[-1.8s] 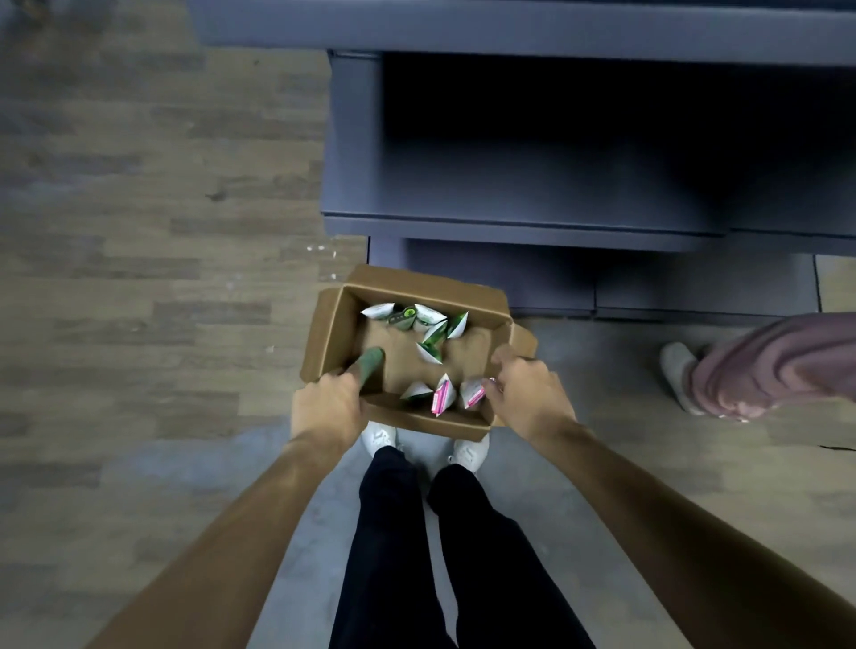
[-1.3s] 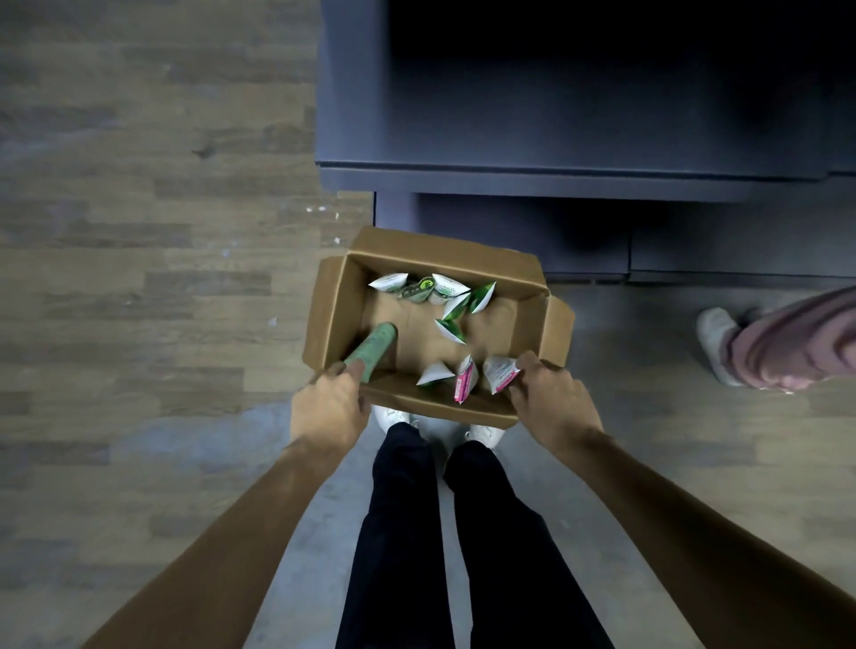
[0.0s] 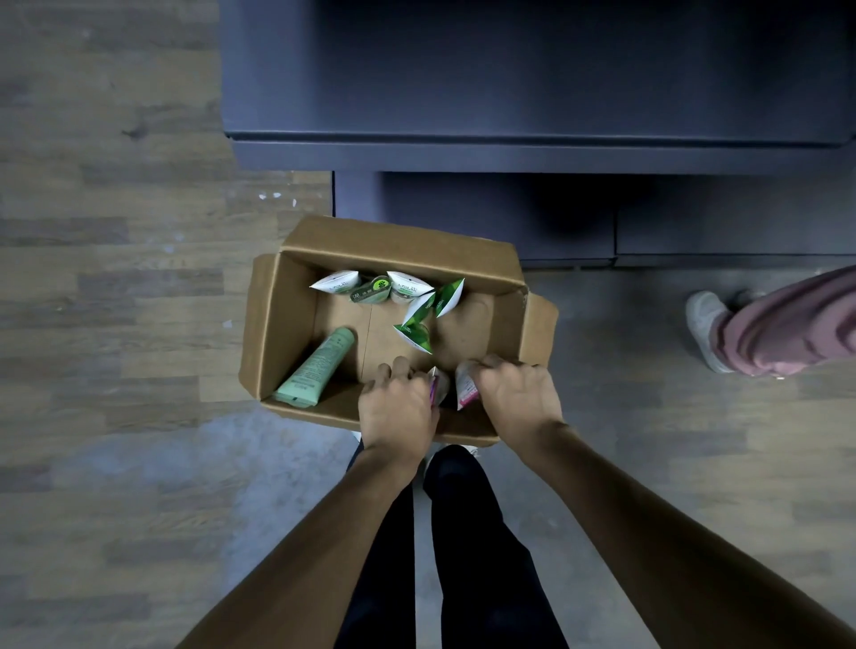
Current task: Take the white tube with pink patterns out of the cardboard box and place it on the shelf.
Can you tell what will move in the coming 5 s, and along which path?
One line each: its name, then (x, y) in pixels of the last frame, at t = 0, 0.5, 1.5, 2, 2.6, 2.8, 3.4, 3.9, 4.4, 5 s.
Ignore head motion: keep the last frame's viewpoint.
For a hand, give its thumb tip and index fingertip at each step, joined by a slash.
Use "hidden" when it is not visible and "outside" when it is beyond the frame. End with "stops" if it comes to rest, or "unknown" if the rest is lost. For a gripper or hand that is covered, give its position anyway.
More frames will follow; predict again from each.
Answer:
white tube with pink label: (437, 385) (447, 363) hidden hidden hidden hidden hidden hidden hidden hidden
left hand: (436, 401)/(418, 383) (430, 370)/(427, 357) unknown
right hand: (494, 418)/(481, 401) (544, 407)/(524, 394) unknown

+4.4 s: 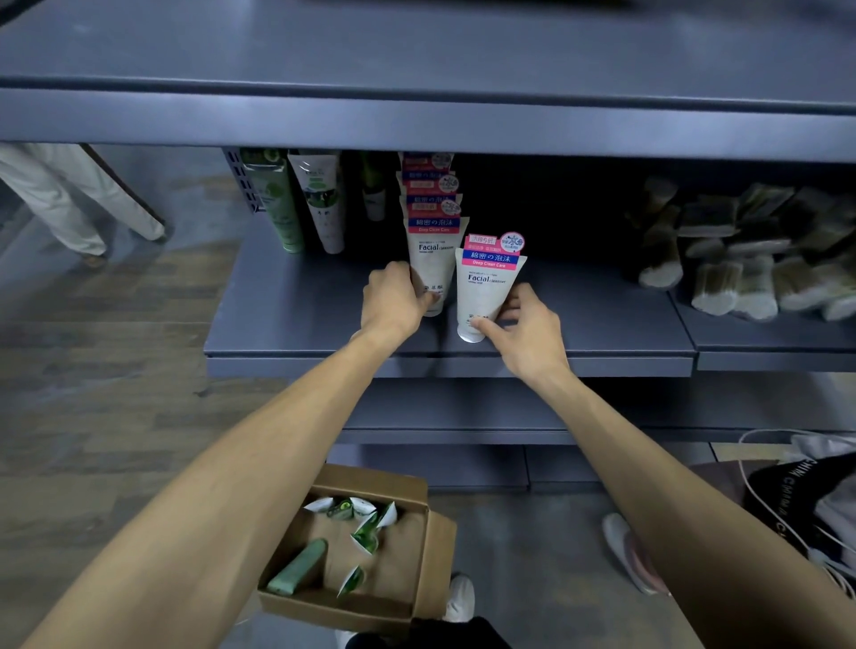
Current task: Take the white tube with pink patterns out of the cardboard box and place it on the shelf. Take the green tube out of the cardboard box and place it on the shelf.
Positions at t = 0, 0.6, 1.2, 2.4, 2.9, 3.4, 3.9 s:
white tube with pink label: (433, 264) (429, 259) (428, 247) stops
white tube with pink label: (484, 286) (469, 291) (435, 289) stops
left hand: (433, 294)/(414, 288) (432, 293)/(414, 288) (387, 309)/(378, 283) (395, 362)/(389, 339) (327, 465)/(323, 445) (263, 524)/(271, 490) (277, 558)/(276, 530)
right hand: (474, 320)/(498, 299) (460, 325)/(484, 305) (429, 323)/(452, 304) (435, 360)/(457, 343) (364, 424)/(383, 397) (304, 498)/(332, 467) (337, 538)/(358, 509)

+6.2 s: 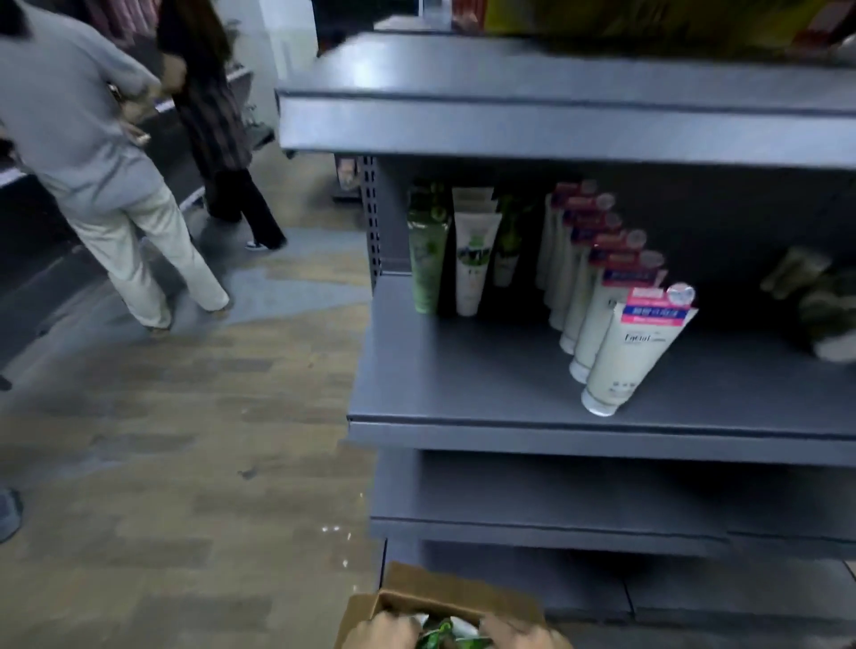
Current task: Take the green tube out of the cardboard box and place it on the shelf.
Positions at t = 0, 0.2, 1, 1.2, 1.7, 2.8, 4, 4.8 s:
green tube with white cap: hidden (413, 608) (428, 333) (429, 332) (434, 336) (452, 311) (450, 309) (456, 303)
green tube with white cap: hidden (485, 596) (504, 326) (499, 325) (500, 329) (523, 249) (522, 239) (518, 228)
left hand: outside (407, 592)/(406, 567) (426, 314)/(401, 315) (428, 310)/(410, 311) (439, 330)/(435, 309) (455, 338)/(440, 339) (451, 340)/(442, 335) (458, 343)/(435, 343)
right hand: outside (491, 566)/(483, 544) (528, 304)/(513, 288) (521, 308)/(509, 287) (484, 370)/(524, 341) (517, 293)/(541, 271) (510, 277)/(549, 255) (500, 325)/(502, 308)

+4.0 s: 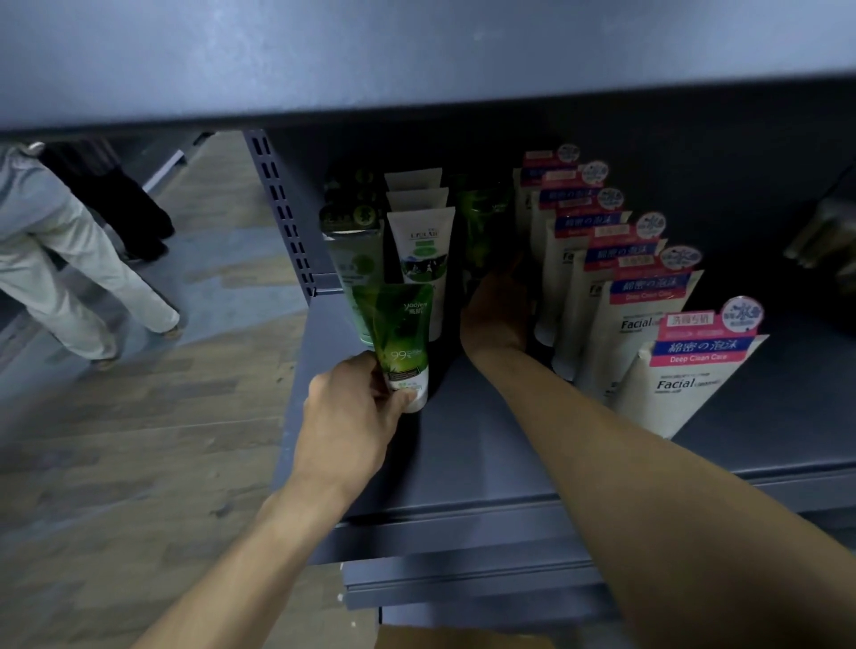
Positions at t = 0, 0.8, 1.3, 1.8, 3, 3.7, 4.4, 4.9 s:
green tube with white cap: (400, 344) (404, 339) (404, 331) (487, 302) (485, 257) (482, 292) stops
green tube with white cap: (487, 238) (469, 251) (469, 251) (469, 251) hidden hidden hidden hidden
left hand: (406, 386)/(393, 381) (413, 396)/(382, 401) (326, 437)/(317, 380) (368, 441)/(365, 381) (401, 423)/(407, 380) (331, 490)/(337, 423) outside outside
right hand: (480, 282)/(527, 247) (469, 368)/(470, 340) (392, 371)/(439, 340) (474, 353)/(518, 327) (483, 305)/(510, 274) (458, 387)/(513, 325) outside/(545, 607) outside

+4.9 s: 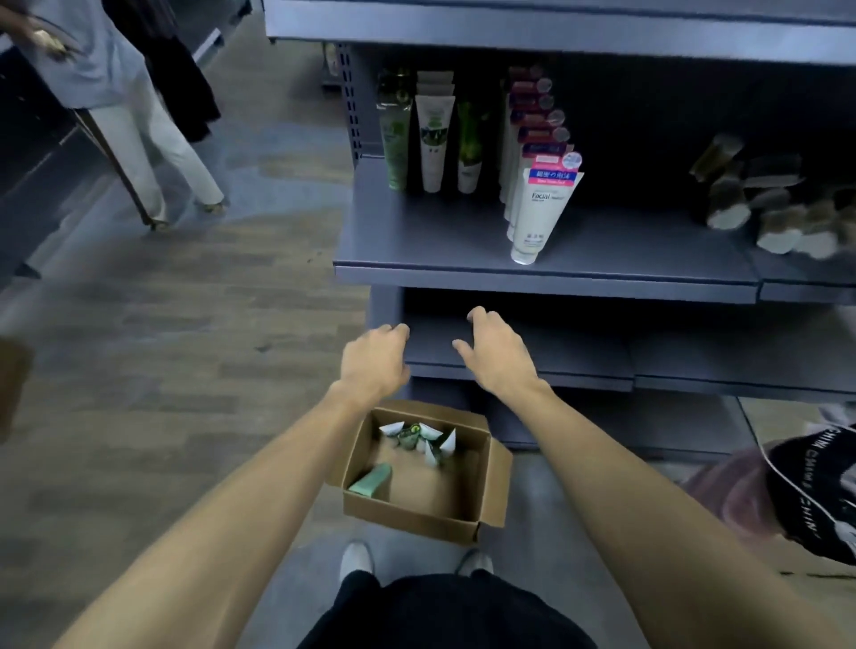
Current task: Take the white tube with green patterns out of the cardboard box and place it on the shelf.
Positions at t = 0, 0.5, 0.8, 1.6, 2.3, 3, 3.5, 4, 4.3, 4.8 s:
white tube with green pattern: (392, 430) (392, 430) (392, 430) (392, 430) (396, 429) (384, 444) (384, 384) (385, 283) (384, 210) (385, 201)
white tube with green pattern: (429, 432) (429, 432) (429, 432) (429, 432) (429, 432) (427, 432) (429, 372) (444, 273) (448, 200) (450, 198)
left hand: (399, 361)/(399, 340) (386, 431)/(376, 414) (372, 433)/(368, 421) (384, 431)/(387, 420) (383, 430)/(385, 426) (374, 439)/(373, 440) (374, 380)/(378, 375) (379, 273)/(358, 271) (376, 192)/(357, 193) (376, 182)/(367, 182)
right hand: (458, 338)/(473, 318) (467, 409)/(475, 393) (445, 425)/(457, 415) (443, 433)/(444, 427) (442, 456)/(428, 444) (439, 423)/(439, 424) (444, 361)/(446, 362) (450, 243)/(447, 243) (461, 163)/(455, 163) (464, 166)/(457, 164)

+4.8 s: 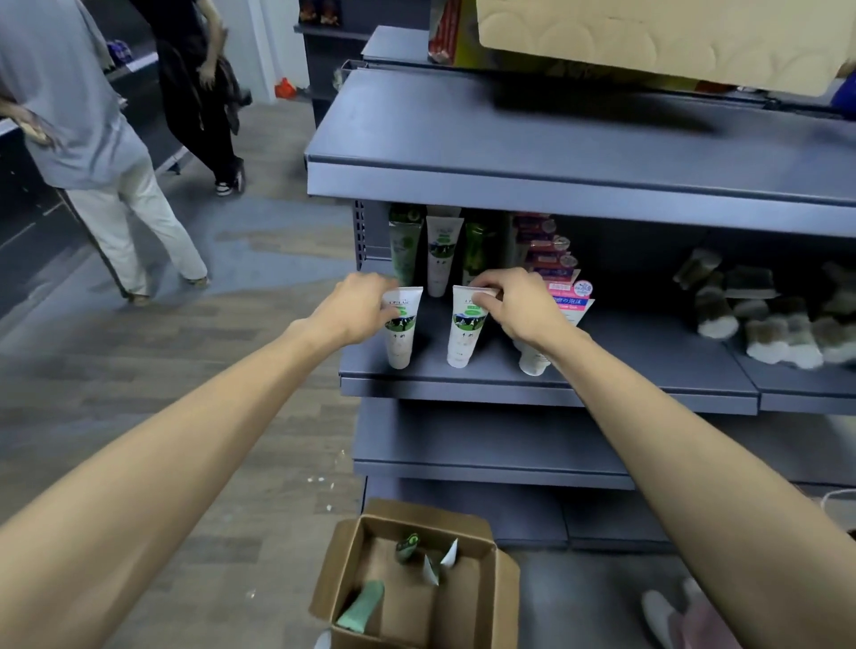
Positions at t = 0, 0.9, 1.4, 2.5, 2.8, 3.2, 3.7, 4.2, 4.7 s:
white tube with green pattern: (400, 325) (398, 322) (399, 319) (402, 310) (402, 308) (402, 307) (418, 296) (439, 290) (448, 281)
white tube with green pattern: (467, 325) (464, 321) (465, 317) (441, 261) (442, 259) (441, 257) (448, 240) stops
left hand: (392, 307)/(384, 308) (399, 360)/(378, 342) (405, 347)/(385, 343) (408, 337)/(390, 336) (409, 336)/(389, 333) (408, 335)/(389, 332) (420, 327)/(402, 323) (442, 321)/(424, 313) (452, 311)/(430, 300)
right hand: (480, 295)/(471, 290) (455, 354)/(477, 336) (452, 347)/(475, 338) (437, 288)/(451, 285) (435, 287)/(450, 281) (435, 291)/(452, 285) (463, 310)/(475, 298) (471, 329)/(483, 317) (478, 336)/(487, 322)

